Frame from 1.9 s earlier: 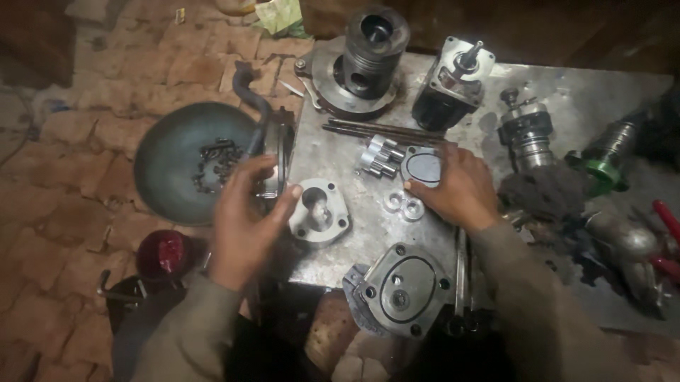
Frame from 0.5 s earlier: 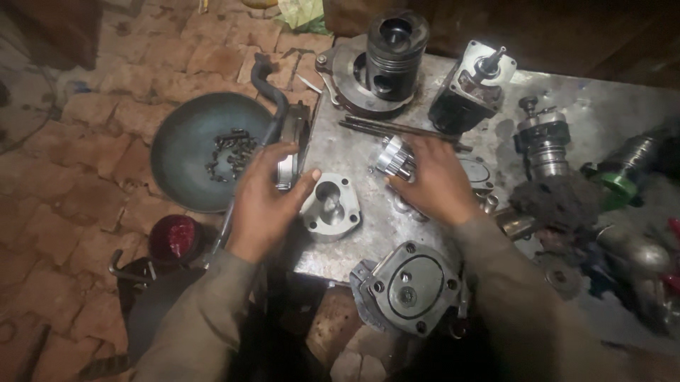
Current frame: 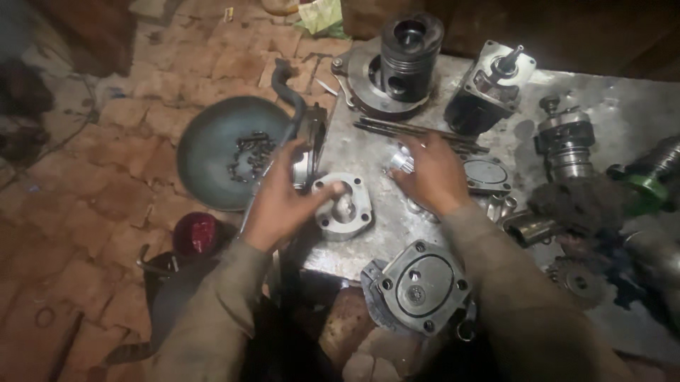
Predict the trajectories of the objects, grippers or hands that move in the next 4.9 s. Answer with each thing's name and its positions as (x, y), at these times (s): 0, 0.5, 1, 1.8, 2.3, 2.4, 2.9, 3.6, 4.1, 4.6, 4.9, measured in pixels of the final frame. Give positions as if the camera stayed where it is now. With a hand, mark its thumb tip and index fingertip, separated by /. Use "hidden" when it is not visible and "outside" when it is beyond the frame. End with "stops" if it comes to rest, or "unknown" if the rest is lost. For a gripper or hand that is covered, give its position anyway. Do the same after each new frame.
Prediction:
aluminium gear pump housing: (341, 205) (348, 198) (314, 170) (319, 185) (319, 180) (313, 184) (321, 188) (309, 186) (316, 189) (356, 205) (344, 209)
pair of steel pump gears with bushing block: (402, 161) (457, 153) (532, 167) (468, 223) (463, 233) (467, 237) stops
dark grey rag: (579, 209) (579, 209) (579, 209) (579, 209) (579, 209) (579, 209) (579, 209) (602, 188) (523, 186) (396, 209) (498, 188)
left hand: (340, 189)/(302, 141) (364, 226)/(354, 151) (252, 162)/(298, 139) (254, 174)/(302, 147) (254, 169)/(305, 146) (248, 172)/(307, 147) (254, 170)/(317, 143) (243, 174)/(293, 146) (252, 177)/(302, 156) (322, 188)/(363, 168) (295, 188)/(337, 160)
right hand: (393, 174)/(400, 137) (459, 143)/(462, 127) (535, 170)/(548, 130) (457, 236)/(473, 193) (467, 251)/(470, 205) (493, 253)/(515, 203) (551, 284)/(571, 240) (583, 179)/(604, 169) (511, 183)/(513, 155) (432, 230)/(427, 183) (520, 209)/(515, 177)

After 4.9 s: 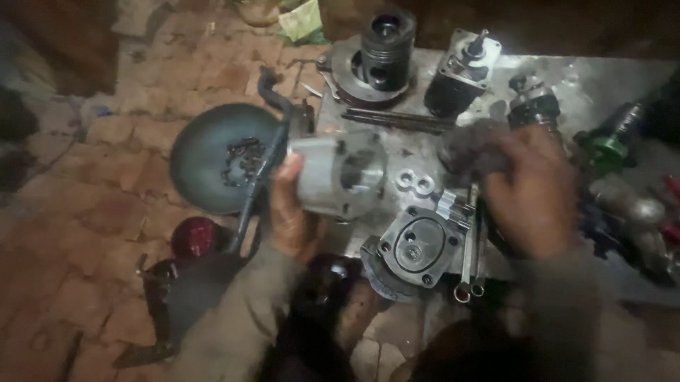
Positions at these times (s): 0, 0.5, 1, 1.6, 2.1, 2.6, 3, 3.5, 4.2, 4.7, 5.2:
aluminium gear pump housing: (338, 175) (337, 159) (477, 195) (497, 229) (431, 219) (450, 231) (555, 205) (500, 218) (436, 233) (407, 210) (343, 163)
dark grey rag: (475, 152) hidden hidden hidden hidden hidden hidden hidden hidden hidden (574, 236)
left hand: (292, 156)/(329, 134) (280, 140)/(324, 119) (480, 303)/(433, 120) (414, 286)/(420, 189) (407, 291)/(380, 176) (448, 294)/(400, 195) (296, 147)/(264, 106) (270, 142)/(258, 123) (375, 284)/(364, 166) (395, 240)/(385, 153) (286, 157)/(340, 144)
right hand: (496, 171)/(490, 143) (480, 192)/(490, 137) (537, 228)/(481, 129) (545, 302)/(536, 168) (493, 304)/(522, 143) (433, 287)/(503, 177) (443, 286)/(498, 193) unknown

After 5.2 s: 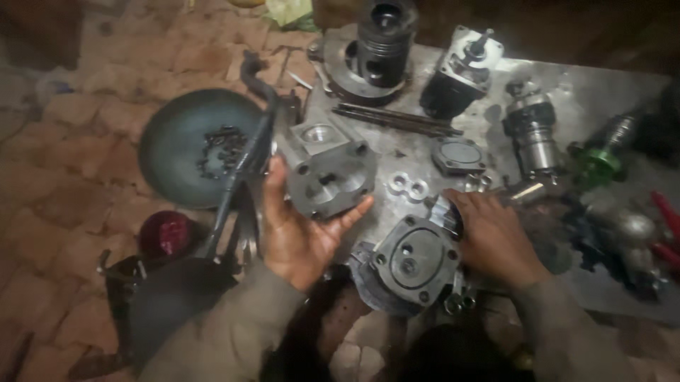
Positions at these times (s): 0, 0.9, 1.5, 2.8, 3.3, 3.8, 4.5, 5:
pair of steel pump gears with bushing block: (445, 213) (510, 201) (535, 211) (426, 262) (421, 257) (426, 252) (430, 255) (432, 246)
left hand: (268, 161)/(325, 147) (283, 160)/(333, 151) (277, 167)/(325, 149) (276, 170)/(317, 151) (280, 170)/(319, 154) stops
right hand: (449, 238)/(448, 191) (513, 209)/(504, 176) (601, 196)/(523, 177) (443, 273)/(433, 266) (456, 262)/(424, 262) (438, 277)/(417, 234) (434, 288)/(416, 245) (448, 272)/(428, 219)

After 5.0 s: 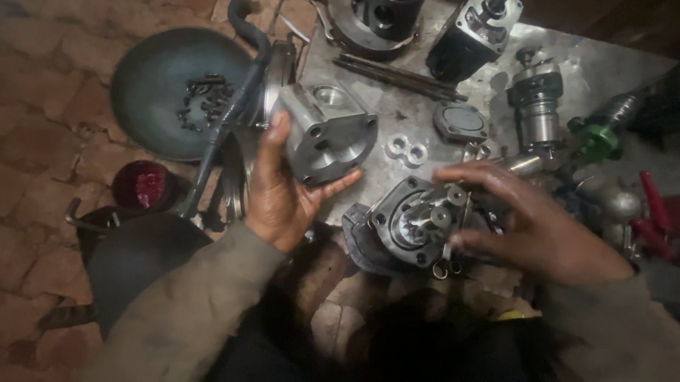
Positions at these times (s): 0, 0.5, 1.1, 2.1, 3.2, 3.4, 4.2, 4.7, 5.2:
aluminium gear pump housing: (328, 134) (331, 134) (350, 127) (321, 129) (335, 153) (334, 155) (328, 153) (331, 158) (337, 159)
pair of steel pump gears with bushing block: (430, 215) (427, 211) (420, 209) (420, 213) (437, 203) (432, 203) (425, 196) (422, 202) (427, 203)
left hand: (275, 120)/(315, 106) (281, 119)/(330, 110) (298, 125)/(338, 103) (258, 130)/(317, 103) (315, 172)/(324, 150) (316, 172)/(321, 150) (305, 172)/(324, 149) (309, 171)/(327, 152) (303, 171)/(326, 150)
right hand: (444, 243)/(428, 187) (443, 230)/(427, 189) (469, 204)/(460, 172) (420, 229)/(409, 204) (452, 223)/(455, 175) (449, 235)/(432, 164) (463, 205)/(432, 164) (454, 220)/(449, 170) (458, 214)/(452, 160)

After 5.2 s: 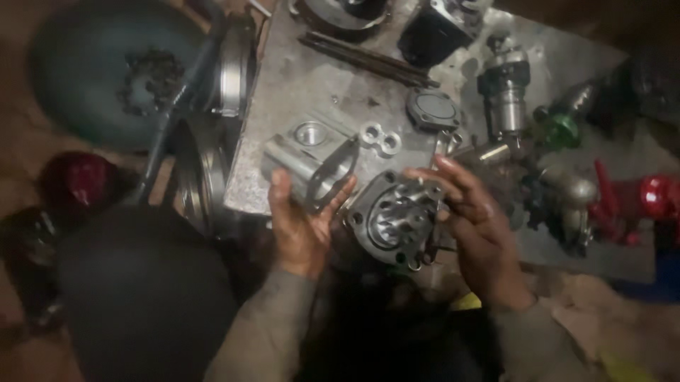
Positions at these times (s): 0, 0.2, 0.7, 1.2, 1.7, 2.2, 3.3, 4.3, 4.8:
aluminium gear pump housing: (311, 159) (310, 160) (324, 160) (378, 191) (463, 210) (548, 198) (454, 188) (458, 212) (466, 207)
left hand: (274, 175)/(298, 147) (272, 177)/(293, 143) (294, 204)/(299, 131) (422, 258)/(301, 138) (493, 285)/(414, 207) (511, 317)/(517, 148) (369, 125)/(416, 101) (373, 142)/(427, 147) (400, 145)/(434, 153)
right hand: (441, 217)/(434, 160) (456, 225)/(455, 156) (482, 228)/(481, 178) (475, 240)/(475, 173) (436, 307)/(478, 187) (588, 298)/(542, 160) (392, 267)/(502, 220) (460, 208)/(594, 142) (468, 208)/(594, 138)

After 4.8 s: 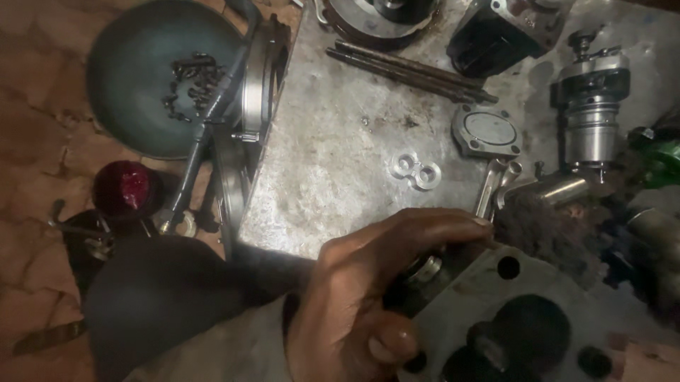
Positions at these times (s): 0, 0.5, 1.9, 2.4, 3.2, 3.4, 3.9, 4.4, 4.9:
aluminium gear pump housing: (505, 318) (495, 312) (463, 316) outside (303, 175) (291, 172) (297, 171) (321, 178) (337, 182)
pair of steel pump gears with bushing block: (433, 319) (433, 319) (433, 319) (433, 319) (433, 319) (432, 304) (431, 299) (436, 315) (474, 318)
left hand: (375, 309)/(467, 226) (392, 285)/(452, 220) outside/(398, 160) outside/(542, 223) (163, 173)/(298, 115) (160, 166)/(291, 114) (184, 166)/(308, 116) (222, 176)/(321, 136) (226, 176)/(325, 134)
right hand: (512, 295)/outside (527, 301)/outside (489, 364)/outside outside (386, 328)/(480, 213) (374, 307)/(456, 239) (379, 288)/(458, 242) (382, 296)/(450, 259) (419, 289)/(484, 257)

